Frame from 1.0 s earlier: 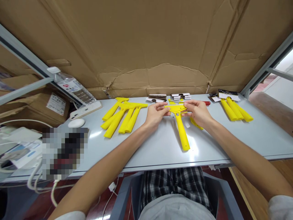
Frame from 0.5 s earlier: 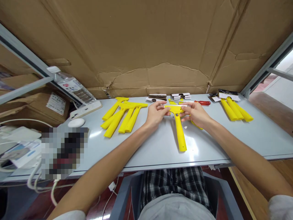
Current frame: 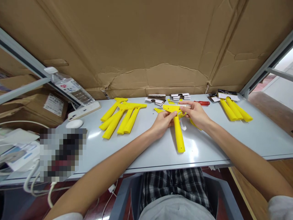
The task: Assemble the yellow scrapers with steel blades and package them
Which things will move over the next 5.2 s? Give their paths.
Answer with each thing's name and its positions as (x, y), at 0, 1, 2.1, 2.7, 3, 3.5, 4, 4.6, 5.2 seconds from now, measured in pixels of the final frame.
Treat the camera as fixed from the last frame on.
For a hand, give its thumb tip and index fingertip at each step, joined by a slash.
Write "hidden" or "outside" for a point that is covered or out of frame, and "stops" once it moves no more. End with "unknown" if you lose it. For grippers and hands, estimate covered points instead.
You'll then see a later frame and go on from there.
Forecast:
yellow scraper with steel blade: (178, 126) (166, 127) (163, 125) (163, 124) (161, 120) (161, 120) (161, 121) (163, 124) (163, 125)
left hand: (179, 112)/(179, 113) (175, 109)/(173, 115) (175, 114)/(174, 120) (172, 111)/(172, 115) (167, 106)/(167, 111) (167, 105)/(166, 109) (169, 106)/(167, 110) (170, 109)/(171, 113) (172, 110)/(173, 114)
right hand: (178, 108)/(178, 104) (177, 109)/(175, 106) (175, 113)/(175, 115) (178, 108)/(176, 112) (182, 111)/(178, 111) (176, 116)/(177, 117) (182, 112)/(180, 113) (176, 112)/(177, 113) (177, 113)/(177, 114)

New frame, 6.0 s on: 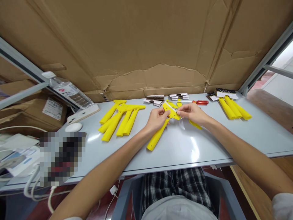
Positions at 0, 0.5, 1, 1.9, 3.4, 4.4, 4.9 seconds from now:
yellow scraper with steel blade: (162, 126) (162, 126) (164, 129) (165, 131) (165, 131) (164, 126) (170, 117)
left hand: (170, 111)/(171, 115) (170, 111)/(172, 115) (173, 114)/(174, 117) (176, 116)/(173, 122) (177, 117)/(173, 123) (175, 113)/(175, 114) (172, 118)/(174, 108)
right hand: (176, 113)/(177, 114) (176, 113)/(177, 115) (176, 110)/(178, 111) (174, 113)/(173, 113) (173, 116)/(175, 108) (173, 117)/(175, 120) (174, 114)/(176, 115)

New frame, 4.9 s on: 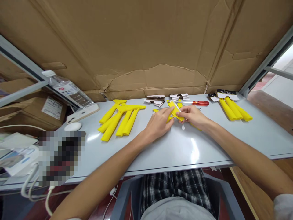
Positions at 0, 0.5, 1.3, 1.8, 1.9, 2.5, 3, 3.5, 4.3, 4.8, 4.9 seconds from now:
yellow scraper with steel blade: (170, 117) (171, 117) (159, 124) (162, 126) (162, 126) (161, 126) (158, 122) (159, 122) stops
left hand: (172, 119)/(175, 109) (170, 119)/(173, 108) (170, 116)/(170, 116) (174, 119)/(173, 118) (173, 119)/(172, 118) (173, 119)/(171, 118) (168, 114)/(165, 114) (167, 114)/(166, 114) (171, 118)/(170, 118) stops
right hand: (175, 114)/(176, 116) (174, 114)/(176, 115) (177, 106)/(178, 112) (177, 111)/(178, 109) (177, 111)/(178, 109) (177, 112)/(177, 111) (179, 113)/(175, 114) (176, 116)/(173, 117) (180, 105)/(179, 105) (176, 110)/(175, 110) (176, 110)/(175, 110)

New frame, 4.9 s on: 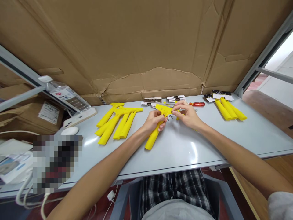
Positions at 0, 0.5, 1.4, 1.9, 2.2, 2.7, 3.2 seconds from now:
yellow scraper with steel blade: (157, 126) (157, 127) (152, 121) (148, 117) stops
red-handled screwdriver: (192, 104) (192, 104) (190, 104) (190, 97) (189, 102) stops
left hand: (167, 119)/(166, 120) (168, 120)/(167, 121) (160, 113)/(158, 112) (155, 109)/(152, 108) (156, 110)/(153, 109) stops
right hand: (172, 112)/(171, 112) (173, 113)/(172, 112) (192, 106)/(192, 105) (194, 99)/(194, 98) (192, 104)/(192, 103) stops

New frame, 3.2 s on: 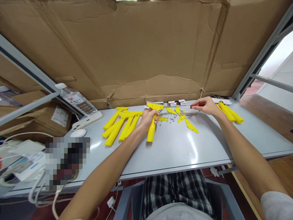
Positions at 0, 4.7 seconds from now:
red-handled screwdriver: (189, 107) (180, 94)
right hand: (192, 108)/(192, 107) (185, 97)/(189, 88)

